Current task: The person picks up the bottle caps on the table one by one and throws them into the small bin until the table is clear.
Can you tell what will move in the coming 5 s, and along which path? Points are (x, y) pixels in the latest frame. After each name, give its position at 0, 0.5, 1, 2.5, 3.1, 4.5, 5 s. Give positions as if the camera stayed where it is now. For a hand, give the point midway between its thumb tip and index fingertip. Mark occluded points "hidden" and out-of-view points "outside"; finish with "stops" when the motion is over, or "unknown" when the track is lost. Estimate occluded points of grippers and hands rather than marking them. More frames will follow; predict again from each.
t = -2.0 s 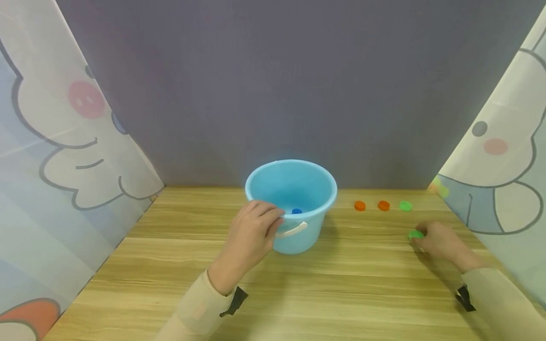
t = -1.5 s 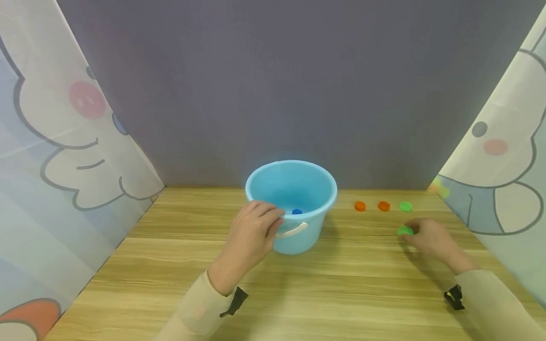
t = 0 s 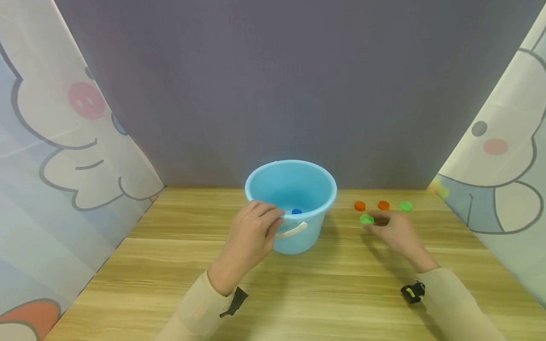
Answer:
green bottle cap: (367, 220) (358, 215) (352, 206) (344, 183) (336, 185) hidden hidden
right hand: (369, 223) (361, 218) (353, 207) (347, 184) (338, 186) (332, 188) (338, 187)

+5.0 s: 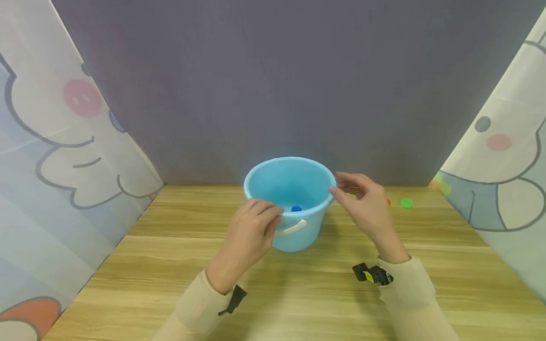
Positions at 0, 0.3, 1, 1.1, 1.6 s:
right hand: (337, 185) (339, 184) (349, 178) (350, 177) (354, 177)

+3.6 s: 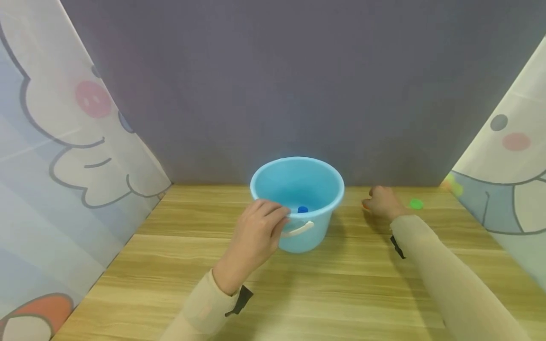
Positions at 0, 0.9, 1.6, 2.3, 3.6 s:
orange bottle cap: (367, 204) (367, 203) (364, 200) (359, 201) (350, 193)
right hand: (372, 202) (374, 209) (368, 205) (362, 203) (350, 195)

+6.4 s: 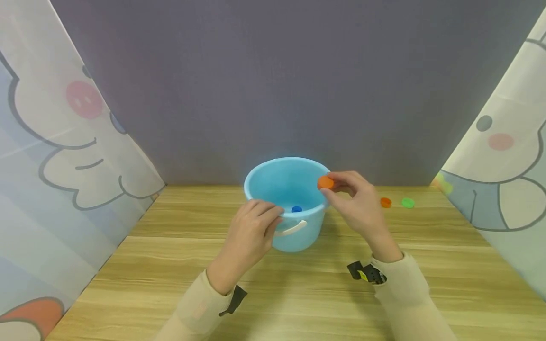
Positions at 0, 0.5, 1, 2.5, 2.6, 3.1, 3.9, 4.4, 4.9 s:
orange bottle cap: (326, 184) (319, 187) (301, 208) stops
right hand: (326, 186) (319, 190) (321, 188) (351, 179) (354, 178) (360, 188) (373, 197) (385, 198) (393, 200)

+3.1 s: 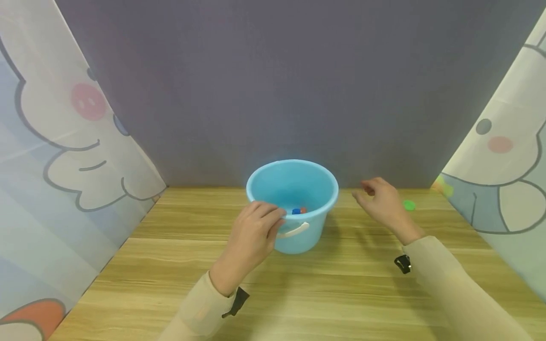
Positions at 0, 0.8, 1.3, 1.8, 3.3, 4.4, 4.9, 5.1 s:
orange bottle cap: (387, 203) (387, 203) (387, 203) (388, 201) (376, 204) (364, 204) (359, 203) (356, 201)
right hand: (362, 190) (374, 199) (386, 200) (394, 202) (380, 211) (366, 208) (361, 206) (358, 204)

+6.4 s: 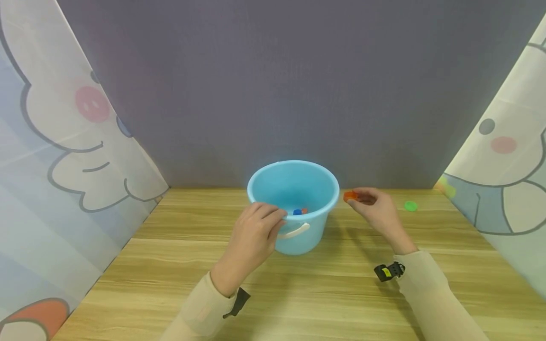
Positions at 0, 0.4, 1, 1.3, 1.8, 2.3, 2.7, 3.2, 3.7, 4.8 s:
orange bottle cap: (351, 196) (353, 191) (353, 183) (353, 181) (348, 181) (341, 183) (333, 187) (328, 189) (322, 197) hidden
right hand: (355, 196) (357, 192) (358, 184) (357, 182) (351, 182) (343, 185) (335, 189) (330, 192) (331, 191) (335, 189)

